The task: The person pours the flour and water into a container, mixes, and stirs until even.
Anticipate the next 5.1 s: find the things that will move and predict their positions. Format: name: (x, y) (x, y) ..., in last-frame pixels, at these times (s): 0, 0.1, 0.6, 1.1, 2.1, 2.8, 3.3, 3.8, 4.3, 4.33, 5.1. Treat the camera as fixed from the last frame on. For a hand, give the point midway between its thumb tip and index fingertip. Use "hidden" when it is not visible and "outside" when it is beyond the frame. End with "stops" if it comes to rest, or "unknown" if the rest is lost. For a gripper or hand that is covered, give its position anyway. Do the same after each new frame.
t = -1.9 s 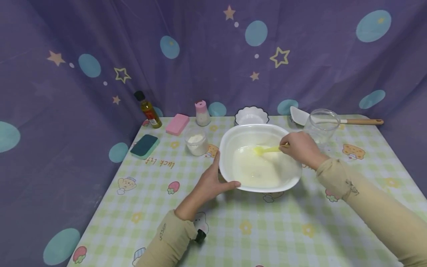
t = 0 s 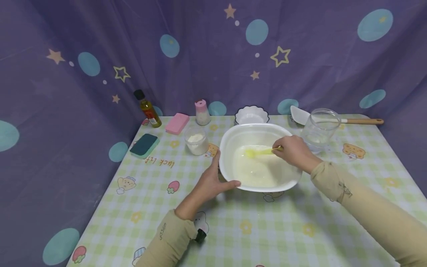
yellow plastic spoon: (260, 152) (265, 149) (281, 148) (286, 168) (253, 158) (274, 152) (270, 166) (262, 156) (275, 153) (275, 155) (254, 159)
right hand: (268, 150) (272, 148) (284, 144) (288, 158) (260, 157) (280, 151) (279, 162) (270, 156) (281, 154) (281, 155) (262, 159)

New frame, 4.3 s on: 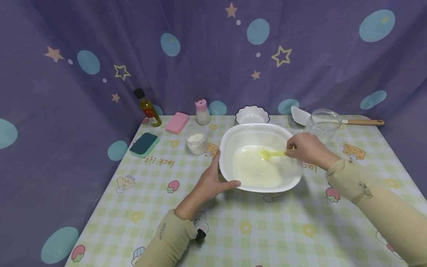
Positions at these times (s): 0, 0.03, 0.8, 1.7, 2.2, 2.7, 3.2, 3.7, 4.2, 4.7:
yellow plastic spoon: (276, 154) (276, 155) (254, 159) (273, 160) (256, 167) (260, 150) (275, 146) (288, 154) (288, 165) (274, 174)
right hand: (282, 154) (282, 155) (262, 160) (277, 157) (262, 165) (266, 149) (281, 141) (290, 149) (290, 161) (279, 169)

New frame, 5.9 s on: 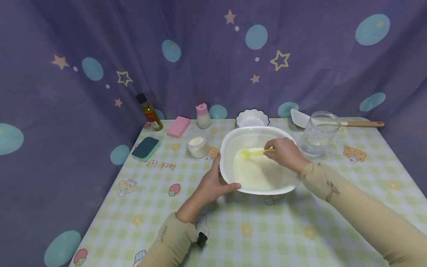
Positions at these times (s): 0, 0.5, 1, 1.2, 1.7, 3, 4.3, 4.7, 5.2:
yellow plastic spoon: (256, 153) (268, 148) (285, 150) (288, 155) (288, 166) (257, 155) (289, 157) (287, 168) (271, 174)
right hand: (260, 152) (273, 147) (286, 147) (288, 151) (288, 161) (262, 153) (289, 152) (288, 162) (273, 168)

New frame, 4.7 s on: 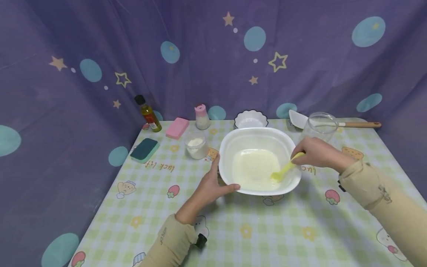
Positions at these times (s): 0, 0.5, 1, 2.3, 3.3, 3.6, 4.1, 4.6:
yellow plastic spoon: (286, 168) (269, 175) (255, 168) (285, 151) (262, 174) (254, 169) (260, 155) (276, 149)
right hand: (287, 162) (272, 169) (261, 164) (286, 146) (267, 168) (261, 165) (266, 152) (280, 147)

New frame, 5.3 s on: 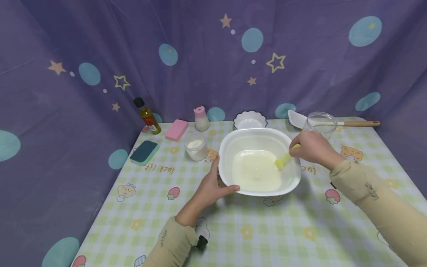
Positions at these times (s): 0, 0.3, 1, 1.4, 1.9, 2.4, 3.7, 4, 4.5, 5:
yellow plastic spoon: (286, 157) (286, 163) (267, 175) (256, 168) (259, 155) (273, 151) (272, 176) (260, 173) (255, 160) (265, 150)
right hand: (287, 151) (286, 155) (270, 168) (261, 163) (265, 153) (277, 148) (274, 169) (266, 169) (261, 158) (270, 150)

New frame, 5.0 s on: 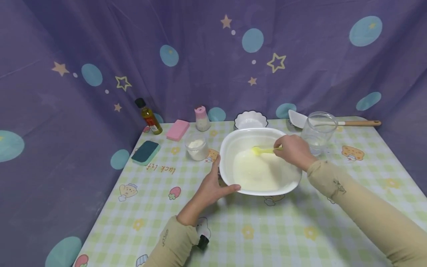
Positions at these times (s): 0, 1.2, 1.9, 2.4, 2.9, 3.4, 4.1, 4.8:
yellow plastic spoon: (266, 150) (286, 167) (262, 173) (255, 159) (274, 149) (288, 159) (263, 175) (256, 156)
right hand: (270, 149) (287, 161) (265, 168) (261, 156) (278, 147) (288, 155) (268, 169) (262, 154)

